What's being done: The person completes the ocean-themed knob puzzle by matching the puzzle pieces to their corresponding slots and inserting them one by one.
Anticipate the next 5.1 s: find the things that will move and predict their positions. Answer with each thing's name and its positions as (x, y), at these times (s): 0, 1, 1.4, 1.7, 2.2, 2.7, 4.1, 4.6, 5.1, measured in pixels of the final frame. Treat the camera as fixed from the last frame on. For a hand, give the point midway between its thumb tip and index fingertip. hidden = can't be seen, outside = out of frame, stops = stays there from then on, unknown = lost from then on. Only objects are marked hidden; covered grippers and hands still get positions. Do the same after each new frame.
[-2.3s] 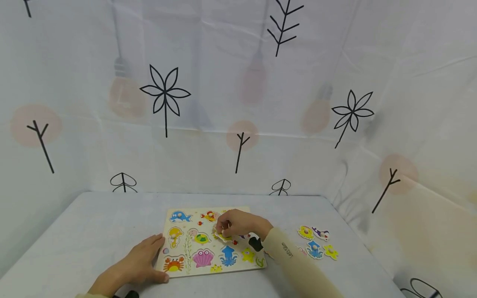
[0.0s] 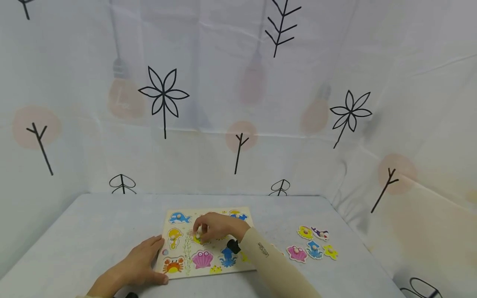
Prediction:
yellow octopus puzzle piece: (305, 232) (305, 232) (305, 232) (305, 232) (305, 232) (306, 232) (279, 228) (263, 226) (243, 226)
right hand: (204, 240) (258, 239) (283, 238) (299, 234) (313, 234) (312, 234) (284, 228) (266, 226) (245, 227)

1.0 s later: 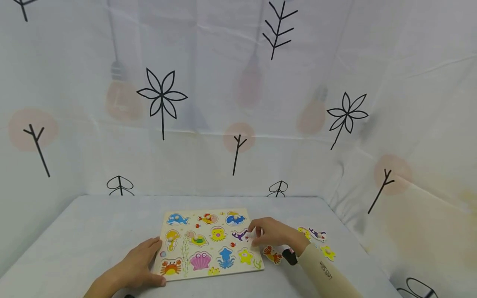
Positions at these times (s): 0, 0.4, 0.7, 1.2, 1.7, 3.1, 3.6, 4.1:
yellow octopus puzzle piece: (304, 233) (304, 233) (304, 233) (304, 233) (303, 233) (277, 229) (261, 227) (241, 227)
right hand: (256, 240) (281, 239) (296, 235) (310, 234) (309, 235) (282, 228) (264, 227) (243, 228)

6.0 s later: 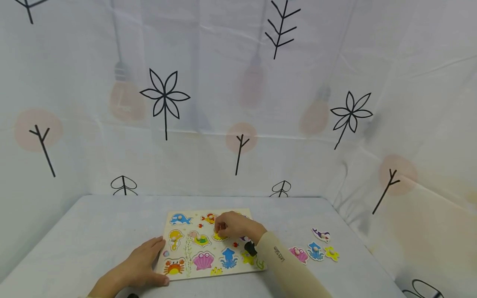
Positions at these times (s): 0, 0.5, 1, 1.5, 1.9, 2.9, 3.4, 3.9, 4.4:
right hand: (223, 235) (223, 235) (242, 233) (275, 237) (298, 238) (323, 238) (327, 240) (329, 239) (319, 234)

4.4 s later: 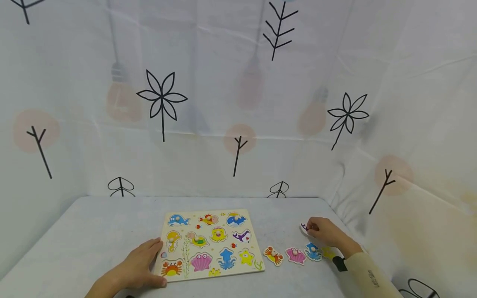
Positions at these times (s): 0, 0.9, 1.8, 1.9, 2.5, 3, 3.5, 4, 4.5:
purple and white whale puzzle piece: (309, 230) (268, 224) (244, 232) (243, 233) stops
right hand: (315, 234) (273, 228) (252, 236) (250, 237) (247, 240) (248, 240) (247, 240) (258, 239) (273, 250)

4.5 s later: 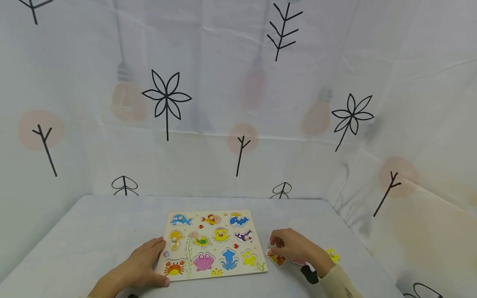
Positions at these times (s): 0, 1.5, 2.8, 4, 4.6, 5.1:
orange crab puzzle piece: (277, 257) (275, 255) (220, 254) (173, 266) stops
right hand: (276, 251) (281, 257) (224, 256) (177, 269) (176, 269) (181, 265)

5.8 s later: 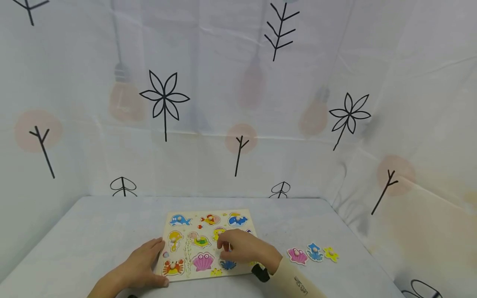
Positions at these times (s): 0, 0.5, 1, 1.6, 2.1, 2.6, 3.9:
pink seashell puzzle piece: (297, 256) (297, 256) (297, 256) (297, 256) (296, 256) (293, 254) (249, 249)
right hand: (225, 255) (260, 256) (283, 255) (298, 257) (300, 256) (298, 254) (250, 251)

